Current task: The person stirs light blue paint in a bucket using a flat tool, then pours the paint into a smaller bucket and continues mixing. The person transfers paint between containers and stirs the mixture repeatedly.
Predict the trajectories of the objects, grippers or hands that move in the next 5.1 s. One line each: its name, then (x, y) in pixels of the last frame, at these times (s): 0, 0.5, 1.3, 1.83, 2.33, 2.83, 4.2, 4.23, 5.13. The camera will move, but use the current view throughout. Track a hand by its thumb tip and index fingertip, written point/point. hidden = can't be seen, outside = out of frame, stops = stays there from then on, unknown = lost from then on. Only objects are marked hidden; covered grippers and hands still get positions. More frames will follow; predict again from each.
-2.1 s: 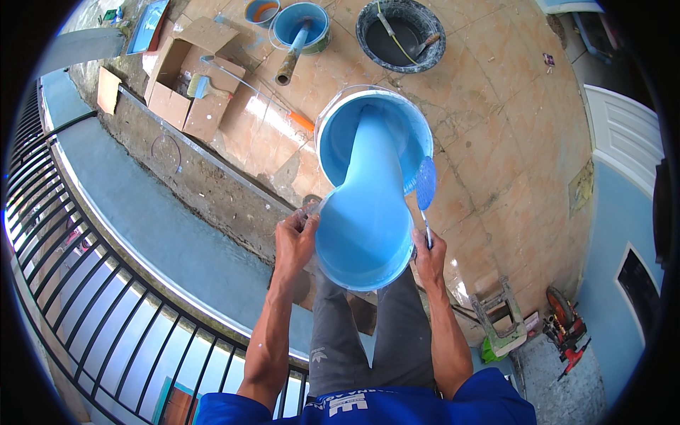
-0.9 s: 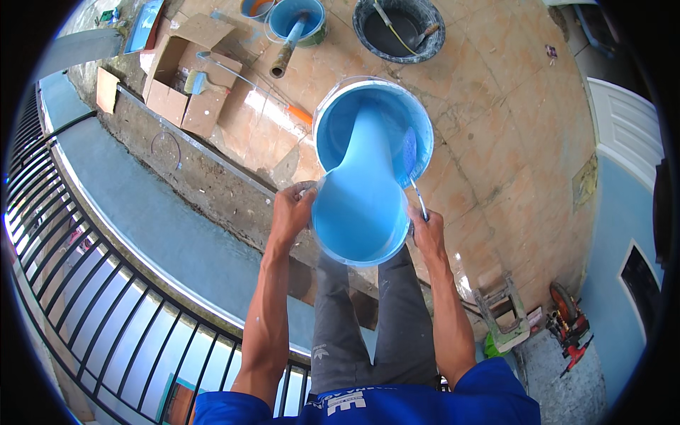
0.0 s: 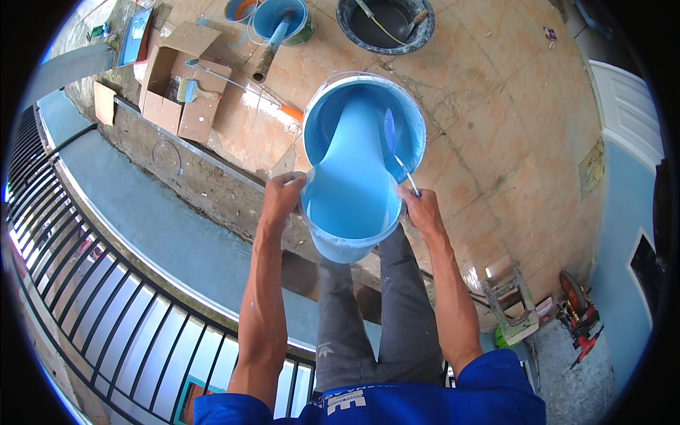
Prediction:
translucent plastic bucket coated in blue paint: (351, 206) (350, 206) (352, 203) (351, 199) (351, 198) (352, 196) (346, 207) (345, 208) (335, 201)
blue slotted ladle with white handle: (394, 154) (391, 148) (384, 138) (383, 132) (381, 129) (383, 127) (406, 141) (404, 142) (420, 140)
left hand: (302, 178)/(307, 180) (302, 171)/(305, 176) (306, 155)/(309, 166) (307, 148)/(308, 159) (307, 148)/(308, 157) (309, 146)/(310, 156) (291, 218)/(288, 213) (292, 219)/(289, 214) (297, 239)/(297, 234)
right hand: (399, 187)/(404, 202) (400, 181)/(403, 199) (400, 163)/(400, 178) (399, 155)/(399, 169) (398, 152)/(401, 167) (398, 150)/(400, 165) (405, 189)/(413, 200) (405, 190)/(413, 199) (433, 187)/(430, 189)

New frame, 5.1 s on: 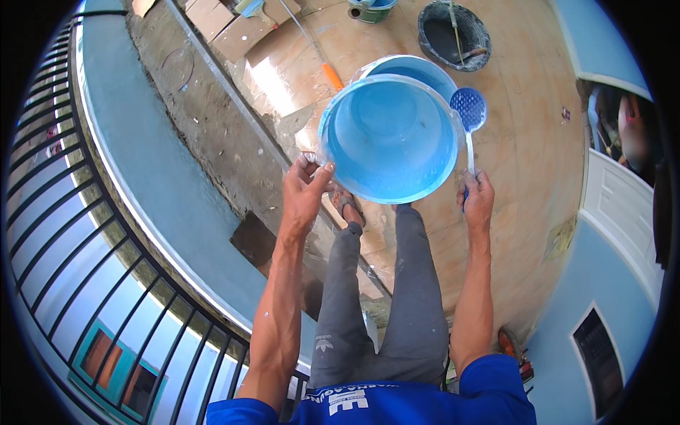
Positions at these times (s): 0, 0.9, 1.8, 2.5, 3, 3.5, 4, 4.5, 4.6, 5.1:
translucent plastic bucket coated in blue paint: (390, 138) (389, 152) (332, 171) (399, 153) (403, 127) (365, 136) (341, 143) (290, 166) (287, 156) (306, 119)
blue slotted ladle with white handle: (469, 127) (415, 136) (426, 134) (461, 169) (461, 160) (441, 148) (444, 140) (450, 134) (449, 133) (428, 129)
left hand: (330, 163)/(327, 160) (347, 223)/(340, 218) (330, 225)/(327, 219) (373, 203)/(368, 197) (373, 179)/(369, 177) (351, 188)/(346, 178) (343, 195)/(340, 183) (303, 210)/(303, 202) (301, 197)/(301, 192) (313, 153)/(312, 151)
right hand: (466, 171)/(461, 174) (441, 164)/(439, 157) (441, 170)/(440, 169) (453, 168)/(451, 171) (456, 165)/(455, 166) (447, 169)/(449, 164) (459, 176)/(459, 176) (462, 168)/(460, 170) (462, 164)/(461, 165) (452, 149)/(456, 148)

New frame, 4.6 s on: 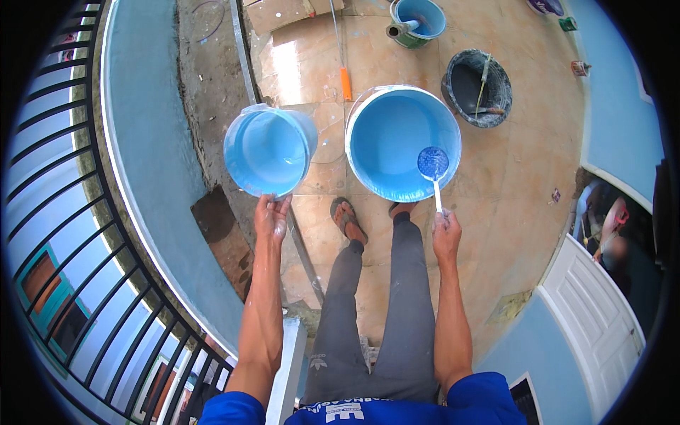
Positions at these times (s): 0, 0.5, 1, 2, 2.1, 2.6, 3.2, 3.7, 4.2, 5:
translucent plastic bucket coated in blue paint: (270, 150) (300, 120) stops
blue slotted ladle with white handle: (436, 178) (416, 168) (407, 157) (446, 147) (440, 147) (427, 153) (439, 159) (429, 160) (434, 156) (456, 33)
paint-stained bamboo stick: (404, 28) (404, 28) (404, 28) (411, 28) (412, 30) (412, 46) (308, 143) (294, 144) (299, 143) (296, 150)
left hand: (271, 193)/(272, 188) (298, 152)/(298, 150) (288, 150)/(279, 156) (393, 50)/(378, 53) (391, 56)/(376, 54) (405, 88)/(387, 82) (318, 225)/(298, 208) (293, 191)/(282, 175) (298, 195)/(275, 179) (344, 155)/(324, 150)
right hand: (437, 212)/(436, 213) (433, 195)/(437, 195) (422, 191)/(426, 192) (452, 181)/(454, 184) (449, 181)/(451, 183) (436, 188)/(439, 192) (441, 195)/(446, 202) (433, 194)/(436, 201) (439, 192)/(439, 194) (434, 47)/(440, 57)

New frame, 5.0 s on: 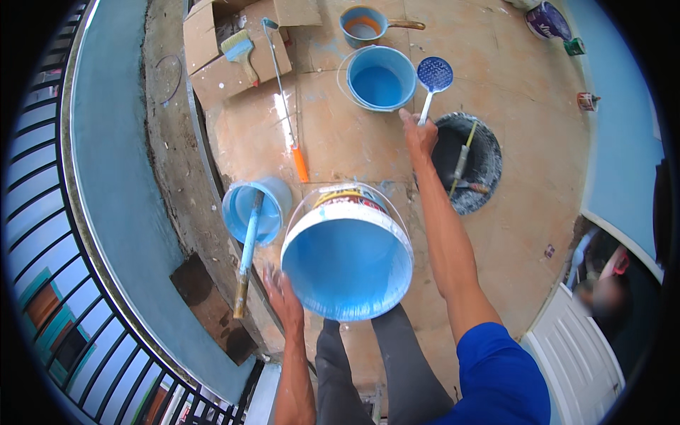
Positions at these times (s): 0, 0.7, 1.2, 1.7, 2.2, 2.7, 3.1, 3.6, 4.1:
blue slotted ladle with white handle: (430, 90) (425, 91) (383, 294) (374, 326) (373, 261) (373, 232) (362, 242) (367, 247) (368, 260)
small green-labelled paint pail with white handle: (380, 79) (349, 106) (273, 309) (292, 355) (301, 361) (315, 363) (301, 361) (292, 350) (282, 316)
left hand: (283, 276)/(266, 265) (286, 277)/(252, 255) (250, 363)/(239, 348) (295, 377)/(289, 368) (308, 383)/(297, 375) (316, 387)/(302, 376) (304, 384)/(291, 372) (294, 379)/(281, 367) (283, 352)/(273, 341)
right hand: (400, 115)/(409, 124) (394, 138)/(400, 140) (347, 338)/(355, 326) (375, 361)/(377, 347) (403, 284)/(401, 273) (375, 252)/(376, 249) (380, 257)/(378, 249) (381, 254)/(380, 250) (394, 271)/(392, 263)

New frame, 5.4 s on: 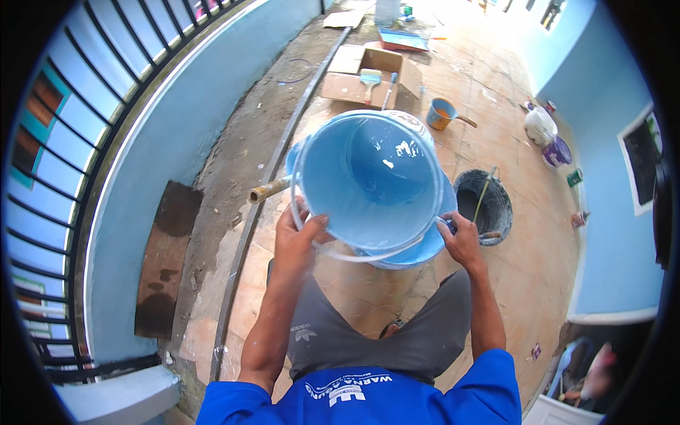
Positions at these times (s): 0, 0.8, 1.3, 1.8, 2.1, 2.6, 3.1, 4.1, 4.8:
blue slotted ladle with white handle: (443, 221) (431, 216) (441, 220) (485, 185) (429, 208) (399, 214) (402, 211) (391, 209) (403, 196)
small green-labelled paint pail with white handle: (371, 181) (371, 169) (386, 178) (401, 199) (401, 206) (403, 215) stops
left hand: (319, 215)/(315, 196) (322, 188)/(318, 174) (341, 197)/(339, 181) (361, 212)/(359, 204) (366, 219)/(363, 214) (369, 229)/(360, 232) (372, 231)/(366, 228) (377, 230)/(371, 229) (373, 228)/(362, 227)
right hand: (440, 223)/(443, 217) (434, 220)/(437, 215) (436, 218)/(441, 214) (514, 225)/(514, 222) (463, 233)/(464, 230) (419, 236)/(418, 233) (412, 238)/(411, 231) (409, 219)/(409, 219) (406, 222)/(408, 225)

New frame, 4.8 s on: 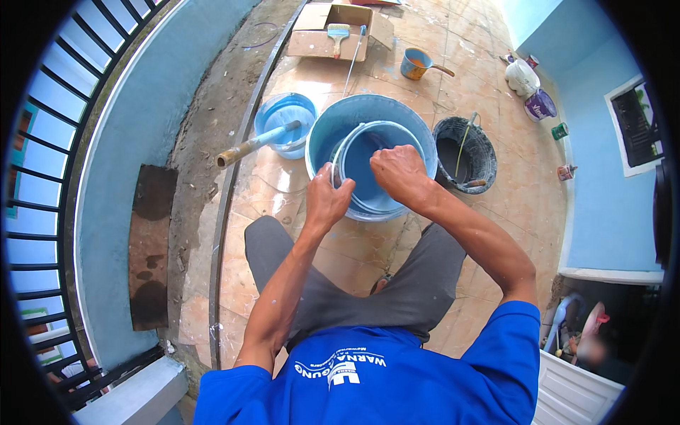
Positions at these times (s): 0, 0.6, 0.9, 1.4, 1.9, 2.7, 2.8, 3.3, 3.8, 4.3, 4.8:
blue slotted ladle with white handle: (377, 145) (381, 150) (360, 189) (361, 185) (368, 185) (383, 140) (385, 146) (385, 145) (367, 148) (367, 173) (382, 149)
left hand: (348, 180)/(337, 180) (345, 169)/(337, 151) (343, 174)/(341, 161) (344, 175)/(341, 162) (342, 176)/(336, 155) (347, 171)/(335, 144) (345, 170)/(333, 143) (347, 175)/(334, 149) (347, 180)/(332, 153) (352, 184)/(342, 157) (342, 174)/(330, 146)
right hand: (383, 171)/(386, 174) (383, 177)/(384, 178) (373, 193)/(374, 194) (377, 195)/(379, 195) (389, 184)/(391, 184) (386, 167)/(388, 168) (388, 176)/(390, 178) (382, 173)/(384, 174) (377, 172)/(379, 172) (379, 179)/(379, 178) (387, 176)/(389, 176)

